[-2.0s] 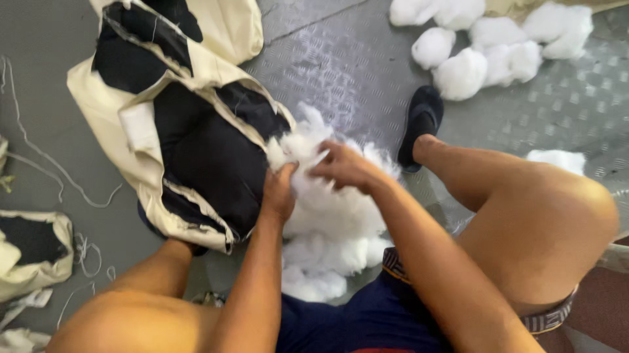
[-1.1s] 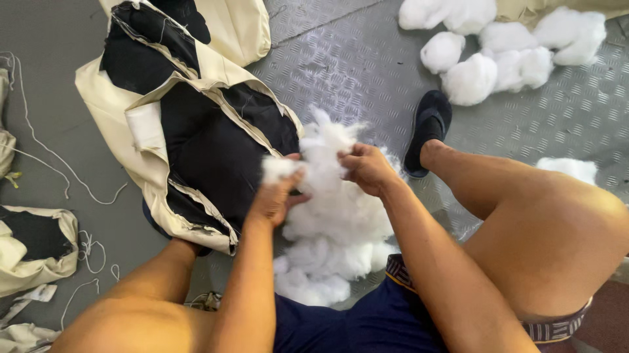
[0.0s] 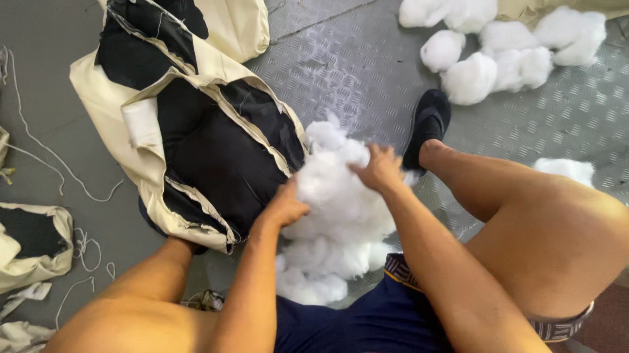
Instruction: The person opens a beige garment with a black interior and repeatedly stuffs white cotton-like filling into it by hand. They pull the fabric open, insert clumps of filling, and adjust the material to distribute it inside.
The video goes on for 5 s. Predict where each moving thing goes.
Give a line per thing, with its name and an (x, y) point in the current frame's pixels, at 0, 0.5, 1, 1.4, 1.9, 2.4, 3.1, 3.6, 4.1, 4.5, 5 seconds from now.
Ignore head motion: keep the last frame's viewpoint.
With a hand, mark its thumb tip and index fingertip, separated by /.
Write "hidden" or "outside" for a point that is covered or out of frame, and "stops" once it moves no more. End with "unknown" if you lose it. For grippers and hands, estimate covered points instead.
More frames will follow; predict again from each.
rounded clump of white filling: (470, 78) (470, 78) (477, 74) (480, 92) (292, 141) (278, 162) (281, 158) (304, 162) (250, 158) (290, 166) (236, 156)
left hand: (309, 206)/(300, 171) (319, 227)/(318, 210) (309, 199)/(296, 185) (279, 174)/(270, 158) (300, 135)/(303, 122) (290, 157)/(288, 136) (281, 166)/(270, 145) (300, 174)/(297, 152) (256, 157)/(259, 145) (294, 163)/(287, 148) (240, 156)/(238, 143)
right hand: (351, 170)/(365, 149) (354, 198)/(340, 188) (447, 98)/(470, 78) (471, 110)/(481, 102) (330, 160)/(311, 135) (311, 160)/(312, 147) (301, 176)/(297, 159) (329, 169)/(323, 161) (339, 168)/(342, 152) (329, 170)/(329, 158) (367, 166)/(377, 147)

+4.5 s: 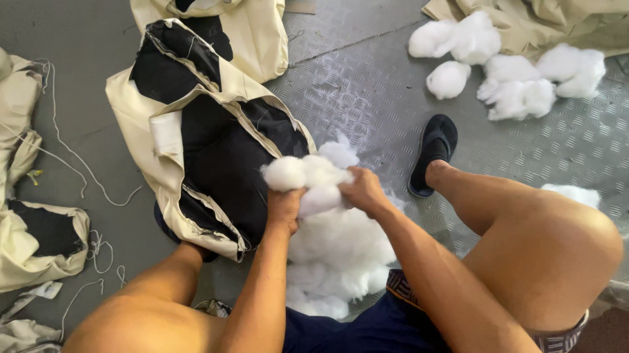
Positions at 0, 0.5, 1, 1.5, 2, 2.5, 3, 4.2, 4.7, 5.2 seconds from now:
rounded clump of white filling: (307, 179) (258, 168) (307, 161) (307, 168) (272, 161) (309, 177) (313, 166) (317, 177) (293, 174) (314, 171)
left hand: (308, 178)/(302, 164) (258, 169)/(256, 157) (313, 183)/(310, 166) (312, 185)/(308, 168) (278, 169)/(276, 154) (315, 187)/(308, 171) (319, 184)/(316, 171) (327, 195)/(322, 173) (296, 185)/(298, 170) (323, 176)/(321, 164)
right hand: (341, 186)/(341, 176) (377, 184)/(387, 167) (322, 189)/(320, 172) (326, 189)/(326, 183) (362, 191)/(363, 179) (354, 187)/(354, 180) (330, 198)/(330, 177) (331, 204)/(329, 185) (362, 205)/(363, 192) (333, 187)/(332, 177)

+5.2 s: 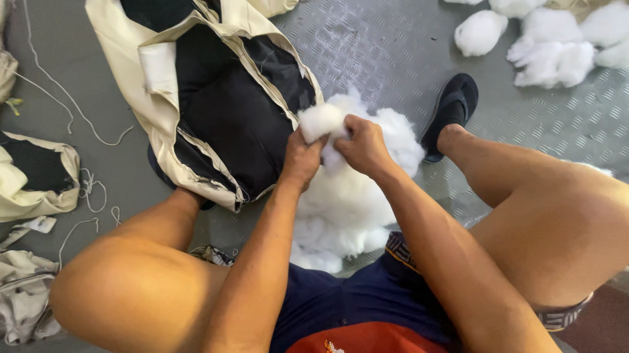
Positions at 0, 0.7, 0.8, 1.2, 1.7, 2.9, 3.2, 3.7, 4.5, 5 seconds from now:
rounded clump of white filling: (322, 124) (324, 120) (323, 118) (315, 118) (336, 117) (323, 102) (327, 120) (332, 130) (341, 129) (339, 127)
left hand: (330, 131)/(328, 118) (324, 124)/(330, 120) (320, 122)/(323, 114) (303, 119)/(304, 108) (328, 125)/(321, 112) (293, 114)/(305, 105) (301, 113)/(304, 101) (299, 120)/(314, 124) (312, 122)/(312, 124) (366, 207)/(376, 187)
right hand: (339, 143)/(339, 133) (330, 136)/(327, 121) (332, 137)/(329, 127) (352, 137)/(351, 125) (330, 133)/(330, 124) (339, 134)/(344, 101) (332, 132)/(332, 127) (333, 127)/(341, 133) (356, 127)/(361, 118) (355, 142)/(357, 110)

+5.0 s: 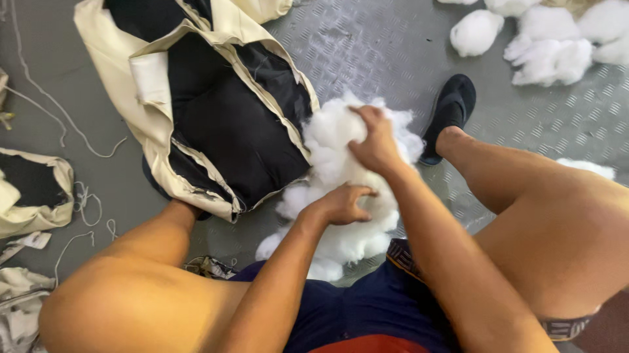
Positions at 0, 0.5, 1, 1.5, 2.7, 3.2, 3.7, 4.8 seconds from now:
beige cover with black lining: (199, 88) (199, 88) (204, 90) (203, 90) (174, 74) (180, 80) (177, 75) (171, 76)
left hand: (366, 212)/(375, 192) (282, 176)/(271, 166) (311, 170)/(307, 151) (232, 211)/(228, 205) (243, 102)/(240, 96) (278, 138)/(278, 119) (268, 111)/(278, 107) (264, 110)/(270, 107)
right hand: (352, 146)/(353, 114) (374, 175)/(369, 161) (331, 163)/(319, 152) (344, 171)/(342, 169) (289, 118)/(281, 123) (280, 146)/(288, 143) (300, 122)/(302, 112) (328, 143)/(326, 104)

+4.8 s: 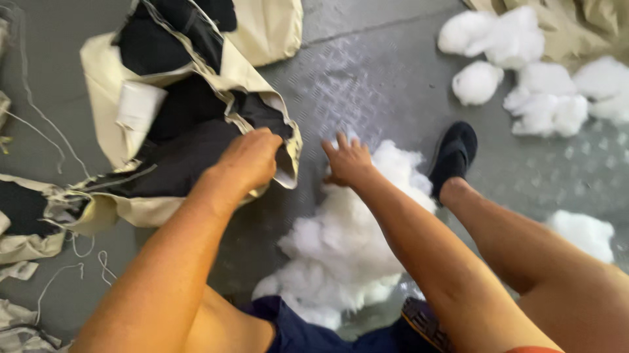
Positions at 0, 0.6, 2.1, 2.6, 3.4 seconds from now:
beige cover with black lining: (182, 120) (176, 116) (176, 113) stops
fluffy wad of white filling: hidden (376, 135) (308, 146) (304, 143) (288, 122)
left hand: (270, 150)/(276, 147) (278, 146)/(289, 141) (286, 152)/(291, 147) (285, 150)/(287, 143) (271, 137)/(282, 126)
right hand: (330, 180)/(329, 141) (385, 119)/(389, 99) (308, 152)/(302, 138) (290, 160)/(289, 138) (282, 156)/(288, 141)

